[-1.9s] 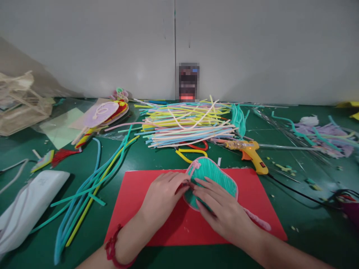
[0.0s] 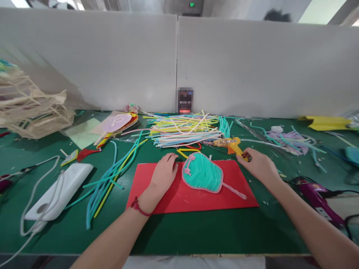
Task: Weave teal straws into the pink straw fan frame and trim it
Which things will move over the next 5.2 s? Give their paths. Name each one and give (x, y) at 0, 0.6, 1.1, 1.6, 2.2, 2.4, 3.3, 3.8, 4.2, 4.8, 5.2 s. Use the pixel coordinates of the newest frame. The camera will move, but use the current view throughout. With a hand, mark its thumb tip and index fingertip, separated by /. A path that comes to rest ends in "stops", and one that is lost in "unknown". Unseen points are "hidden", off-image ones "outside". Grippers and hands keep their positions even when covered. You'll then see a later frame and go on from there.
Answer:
teal and pink pipe-cleaner fan: (203, 173) (203, 173) (201, 173) (205, 177) (194, 165) (193, 168) (195, 175) (196, 177) (193, 174) stops
yellow hot glue gun: (233, 146) (240, 149) stops
left hand: (175, 163)/(179, 157) (175, 162)/(179, 159) (182, 164)/(182, 166) (186, 169)/(187, 166) (174, 151)/(172, 147) (178, 152)/(176, 147) (189, 155)/(190, 155) (189, 158)/(191, 156) (187, 155)/(187, 154) stops
right hand: (237, 156)/(244, 159) (239, 151)/(239, 152) (207, 158)/(207, 161) (206, 159)/(205, 157) (207, 154)/(207, 153) (205, 154)/(205, 154) (203, 152)/(203, 159) (203, 154)/(204, 160) (200, 158)/(200, 153) (201, 159)/(201, 153) (202, 159)/(199, 157)

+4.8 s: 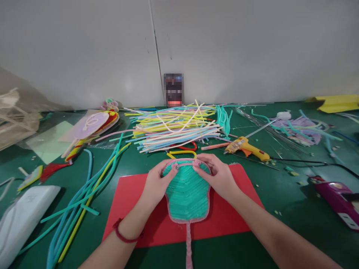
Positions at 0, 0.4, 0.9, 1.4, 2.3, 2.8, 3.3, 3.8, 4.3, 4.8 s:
teal and pink pipe-cleaner fan: (187, 191) (187, 192) (188, 193) (187, 193) (188, 193) (188, 194) (191, 201) (190, 199) (185, 196) (185, 196)
left hand: (179, 166)/(179, 162) (178, 166)/(180, 163) (179, 167)/(180, 163) (178, 167)/(179, 163) (179, 167)/(181, 160) (170, 161)/(180, 160) (182, 173)/(184, 165) (178, 169)/(182, 163) (171, 168)/(177, 163) (169, 169)/(176, 166)
right hand: (196, 168)/(196, 159) (197, 168)/(194, 165) (198, 167)/(196, 166) (196, 168)/(195, 163) (196, 165)/(196, 163) (198, 162)/(196, 160) (194, 169)/(192, 162) (196, 165)/(193, 159) (199, 161)/(193, 161) (248, 150)/(246, 148)

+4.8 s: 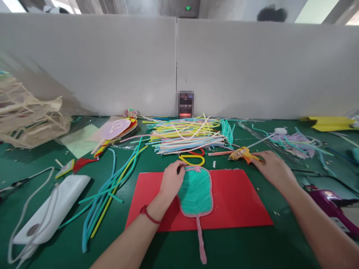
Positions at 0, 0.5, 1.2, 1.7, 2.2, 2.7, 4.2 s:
teal and pink pipe-cleaner fan: (195, 192) (195, 192) (193, 193) (194, 193) (193, 193) (193, 194) (178, 199)
long pink pipe cleaner: hidden hidden hidden (183, 140) (195, 126) (191, 124) (205, 139)
left hand: (182, 168)/(187, 166) (181, 168)/(187, 167) (177, 168)/(181, 159) (178, 168)/(182, 160) (177, 168)/(182, 160) (177, 167)/(181, 160) (93, 155)/(102, 137)
right hand: (249, 157)/(248, 156) (245, 150)/(245, 148) (183, 142)/(185, 140) (171, 140)/(171, 140) (179, 112)/(179, 114) (180, 112)/(182, 112) (190, 137)/(190, 134)

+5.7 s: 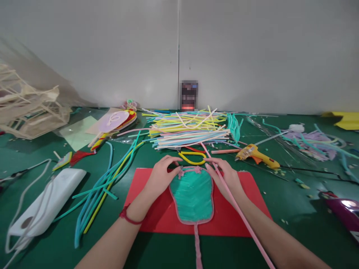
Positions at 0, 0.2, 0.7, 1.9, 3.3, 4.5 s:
teal and pink pipe-cleaner fan: (192, 194) (193, 194) (189, 182) (195, 176) (158, 145) (141, 138)
long pink pipe cleaner: (236, 203) (235, 207) (271, 212) (269, 213) (193, 177) (193, 177)
scissors with red and yellow handles: (192, 154) (192, 154) (192, 154) (192, 154) (192, 154) (208, 156)
left hand: (179, 167)/(183, 162) (184, 173)/(186, 167) (180, 163)/(178, 154) (184, 168)/(185, 171) (157, 151)/(160, 146) (145, 147)/(147, 136)
right hand: (208, 165)/(205, 161) (205, 168)/(204, 166) (206, 168)/(201, 168) (208, 171)/(200, 167) (218, 167)/(214, 160) (203, 165)/(213, 172)

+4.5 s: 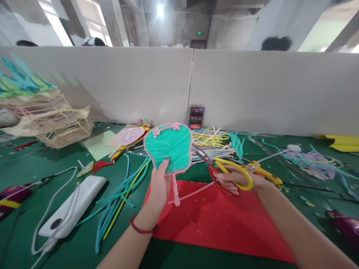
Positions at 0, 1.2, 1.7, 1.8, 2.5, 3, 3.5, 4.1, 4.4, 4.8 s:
teal and pink pipe-cleaner fan: (169, 149) (203, 154) (202, 154) (202, 154) (199, 153) (201, 152) (203, 154) (204, 160) stops
scissors with red and yellow handles: (218, 167) (224, 175) (223, 174) (224, 174) (221, 174) (221, 175) (231, 176) (221, 178) stops
left hand: (169, 157)/(167, 148) (200, 160)/(197, 148) unknown
right hand: (215, 175)/(224, 182) (224, 184)/(225, 172) (225, 183)/(226, 171) (226, 183)/(226, 171) (225, 181)/(223, 171) (225, 182)/(224, 174) (222, 178)/(231, 177) (221, 183)/(224, 176) (221, 182)/(224, 178) (224, 182)/(224, 177)

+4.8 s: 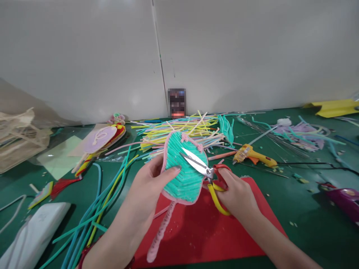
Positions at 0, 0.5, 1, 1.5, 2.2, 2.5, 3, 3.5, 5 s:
teal and pink pipe-cleaner fan: (184, 167) (184, 167) (187, 162) (189, 160) (190, 165) (189, 165) (189, 164) stops
scissors with red and yellow handles: (212, 176) (212, 175) (213, 176) (220, 172) (209, 176) stops

